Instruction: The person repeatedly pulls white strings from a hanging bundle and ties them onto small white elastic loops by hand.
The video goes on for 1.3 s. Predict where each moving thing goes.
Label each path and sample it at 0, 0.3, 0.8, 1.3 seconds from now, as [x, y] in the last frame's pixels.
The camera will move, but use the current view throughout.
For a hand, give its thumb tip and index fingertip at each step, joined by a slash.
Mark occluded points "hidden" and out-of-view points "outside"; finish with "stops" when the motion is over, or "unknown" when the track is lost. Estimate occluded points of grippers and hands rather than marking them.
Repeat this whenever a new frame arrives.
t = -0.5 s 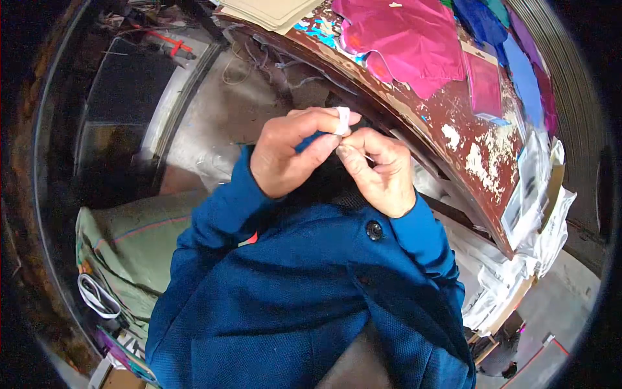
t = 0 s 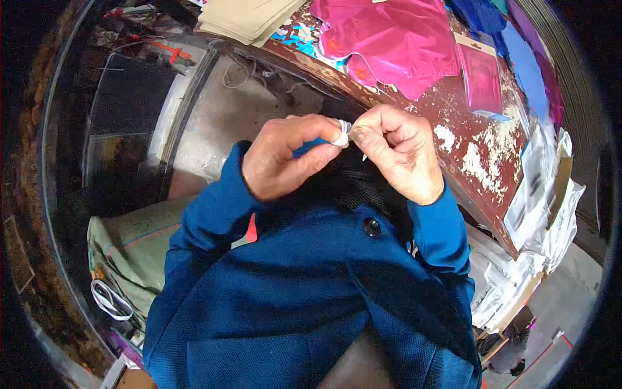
small white string bundle: [342, 132] [332, 133] [356, 129] [355, 141]
left hand: [328, 151]/[339, 144] [325, 151]/[338, 145] [345, 137]/[353, 141] [348, 146]/[352, 151]
right hand: [360, 136]/[359, 142] [359, 136]/[355, 138] [371, 133]/[359, 106] [364, 156]/[356, 140]

